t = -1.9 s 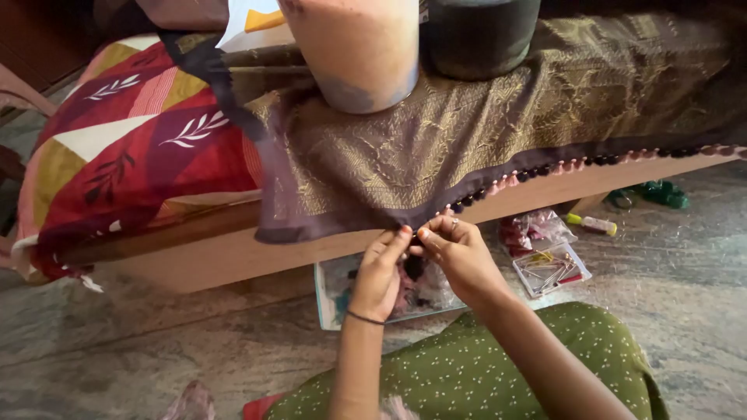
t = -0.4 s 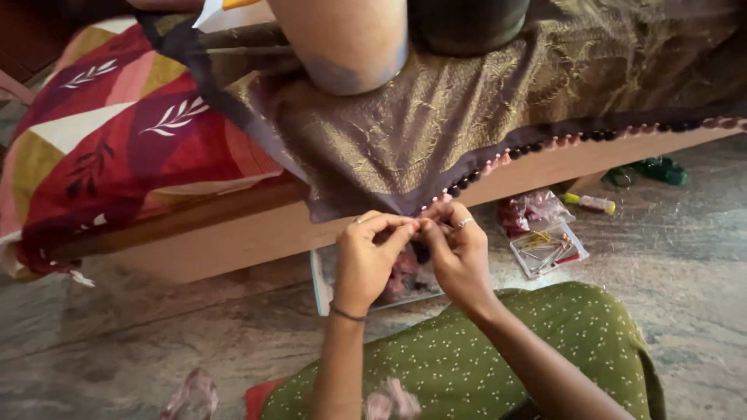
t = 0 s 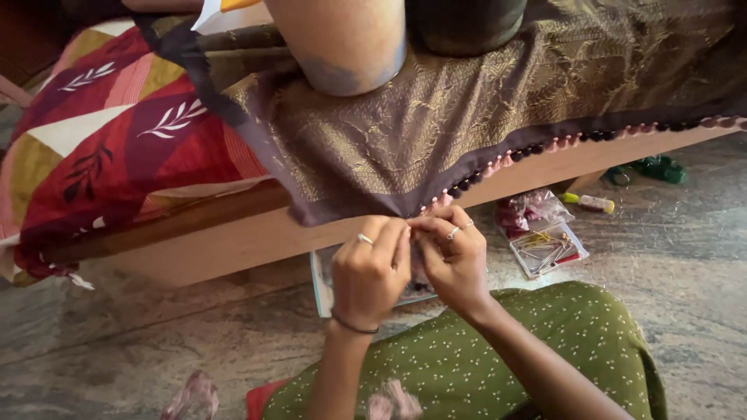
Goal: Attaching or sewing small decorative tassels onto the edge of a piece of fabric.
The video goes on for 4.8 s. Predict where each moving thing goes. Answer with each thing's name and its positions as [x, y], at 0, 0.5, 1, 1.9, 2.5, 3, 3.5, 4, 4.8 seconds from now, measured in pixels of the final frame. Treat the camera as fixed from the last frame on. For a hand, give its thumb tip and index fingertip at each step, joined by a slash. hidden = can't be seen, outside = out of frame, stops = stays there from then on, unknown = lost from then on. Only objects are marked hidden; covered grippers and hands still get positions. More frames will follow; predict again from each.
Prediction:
thin gold thread: [413, 224] [410, 222] hidden hidden [402, 223] [403, 221] [403, 218] [407, 219] [406, 202]
left hand: [406, 229]/[402, 226] [397, 223]/[402, 222] [407, 230]/[402, 224] [393, 226]/[402, 230] [383, 219]/[381, 221] [389, 221]/[389, 219] [393, 222]/[391, 219] [396, 220]/[394, 218] [397, 197]/[399, 216]
right hand: [419, 231]/[410, 223] [423, 234]/[423, 232] [421, 225]/[413, 216] [409, 239]/[412, 216] [423, 235]/[422, 237] [410, 221]/[413, 198] [418, 219]/[418, 215] [414, 225]/[416, 223] [415, 192]/[416, 194]

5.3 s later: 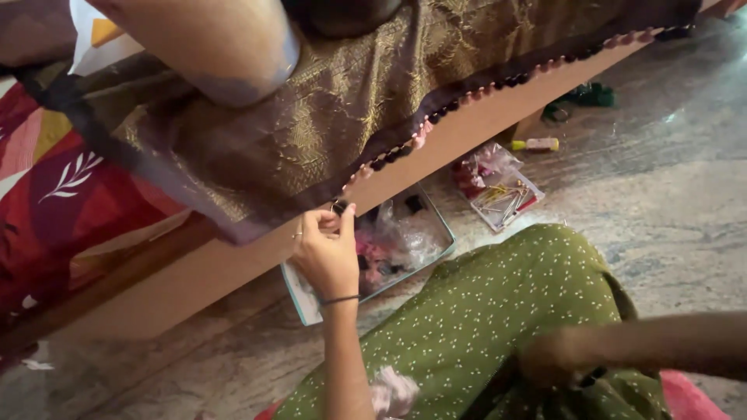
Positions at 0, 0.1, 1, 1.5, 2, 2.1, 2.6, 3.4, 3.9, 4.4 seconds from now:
brown and gold saree fabric: [362, 99] [362, 99] [368, 103] [364, 97] [388, 105] [387, 104] [378, 103] stops
black-handled scissors: hidden hidden [452, 266] [446, 266] [491, 243] [490, 227] [462, 205] [446, 206] [452, 210] hidden
dark thread skein with needle: [343, 212] [353, 226] [350, 241] [346, 236] [353, 220] [358, 227] [371, 277] [363, 265] [364, 255] [355, 276]
thin gold thread: [338, 205] [337, 207] [325, 218] [326, 222] hidden hidden hidden hidden hidden hidden
left hand: [349, 208]/[332, 218] [336, 210]/[333, 218] [316, 233]/[316, 233] [322, 233]/[321, 236] [339, 216]/[350, 222] [344, 219]/[352, 232] [352, 242]/[364, 233] [352, 242]/[366, 238] [352, 233]/[361, 231] [338, 253]/[350, 245]
right hand: [541, 393]/[541, 390] [562, 403]/[566, 400] [484, 295]/[486, 292] [469, 288]/[487, 292] [512, 268]/[533, 270] [519, 261]/[537, 251] [515, 241]/[515, 203] [483, 240]/[489, 200] [482, 241]/[506, 213] [532, 352]/[526, 339]

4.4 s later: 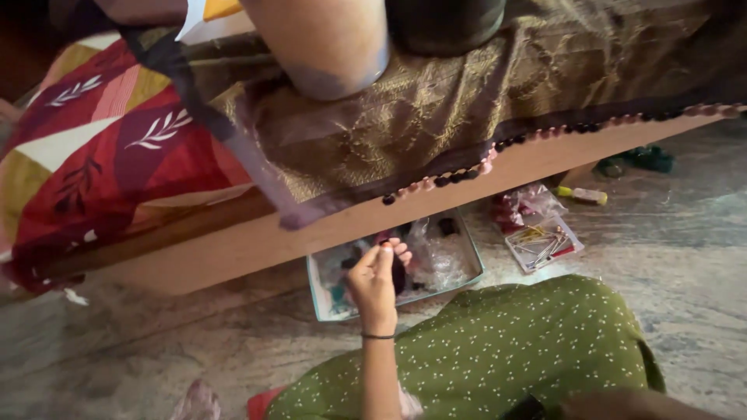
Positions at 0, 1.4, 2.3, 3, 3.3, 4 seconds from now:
brown and gold saree fabric: [449, 107] [447, 116] [436, 117] [438, 116] [441, 113] [440, 106]
dark thread skein with needle: [397, 272] [415, 290] [390, 255] [389, 273] [391, 256] [380, 257]
left hand: [386, 246]/[397, 242] [366, 219]/[366, 238] [354, 224]/[355, 247] [355, 223]/[362, 230] [359, 219]/[360, 239] [364, 217]/[359, 234]
right hand: [551, 391]/[546, 378] [412, 293]/[406, 287] [378, 235]/[373, 231] [375, 239]/[370, 231] [378, 234]/[373, 231] [383, 221]/[389, 205]

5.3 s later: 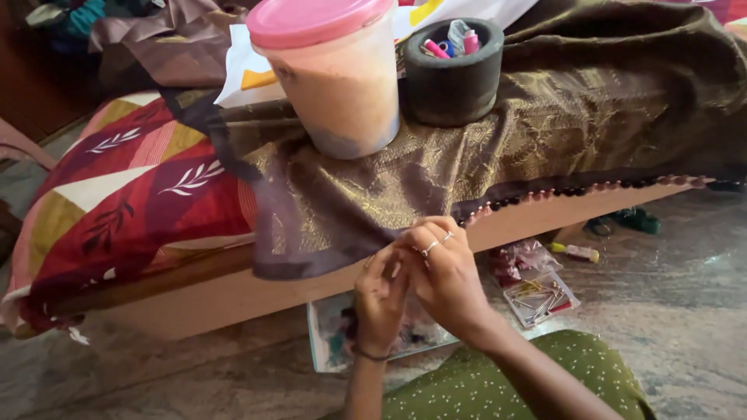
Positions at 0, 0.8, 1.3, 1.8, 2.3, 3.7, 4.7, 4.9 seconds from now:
brown and gold saree fabric: [461, 163] [449, 165] [446, 169] [461, 163] [468, 161] [444, 159] stops
dark thread skein with needle: [398, 280] [395, 278] [396, 285] [383, 216] [382, 210] [383, 268] [390, 283] [386, 280]
left hand: [407, 261]/[408, 242] [383, 259]/[393, 252] [383, 263]/[392, 257] [373, 255]/[391, 249] [385, 259]/[395, 251] [370, 257]/[378, 260] [377, 256]/[388, 261] [375, 256]/[386, 261]
right hand: [406, 251]/[403, 246] [388, 240]/[389, 235] [387, 232]/[386, 231] [391, 144]/[394, 144] [391, 130]/[391, 130] [382, 272]/[375, 276] outside [477, 419]/[469, 419]

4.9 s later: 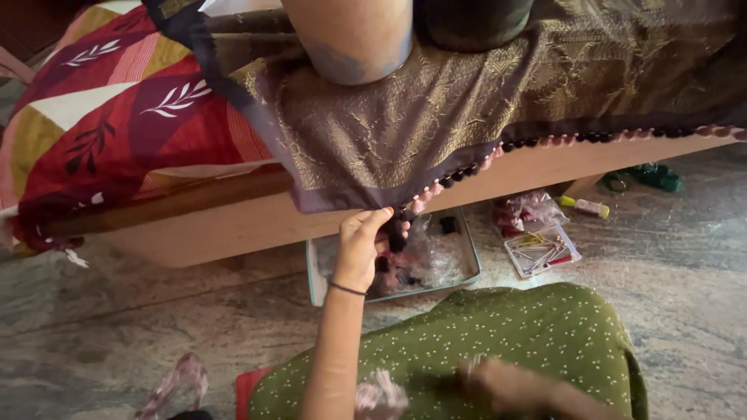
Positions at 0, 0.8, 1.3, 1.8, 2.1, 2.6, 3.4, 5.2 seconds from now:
brown and gold saree fabric: [473, 103] [475, 111] [484, 112] [496, 114] [483, 109] [480, 111] [473, 118] [490, 96]
dark comb: [467, 383] [404, 229] [453, 224] [456, 240] [465, 270] [479, 376] stops
left hand: [386, 211]/[398, 216] [390, 213]/[397, 215] [394, 212]/[403, 217] [407, 213]/[406, 230] [402, 218]/[412, 227] [399, 238]/[399, 234] [393, 238]/[393, 241] [393, 221]/[389, 218]
right hand: [480, 377]/[471, 377] [447, 236]/[421, 215] [465, 247]/[442, 228] [459, 227]/[437, 218] [458, 271]/[440, 269] [398, 219]/[394, 231] [433, 191]/[433, 182] unknown

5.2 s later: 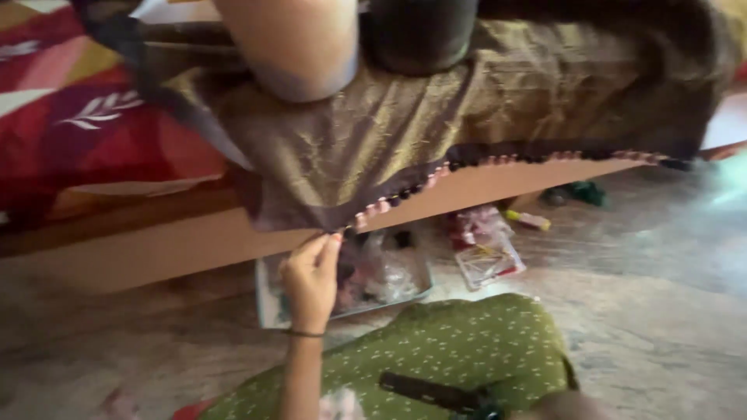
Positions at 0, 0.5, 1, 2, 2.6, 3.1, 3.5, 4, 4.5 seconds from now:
dark thread skein with needle: [344, 262] [347, 250] [348, 246] [352, 265] [339, 264] [338, 253] [337, 269] [338, 252] [334, 266]
thin gold thread: hidden [527, 305] [446, 274] [361, 241] [335, 243] [347, 242] stops
left hand: [335, 245]/[331, 242] [340, 242]/[338, 237] [343, 238]/[343, 234] [350, 249]/[357, 252] [345, 249]/[342, 246] [341, 251]/[351, 251] [343, 252]/[340, 246] [338, 253]/[347, 257] [344, 252]/[345, 250]

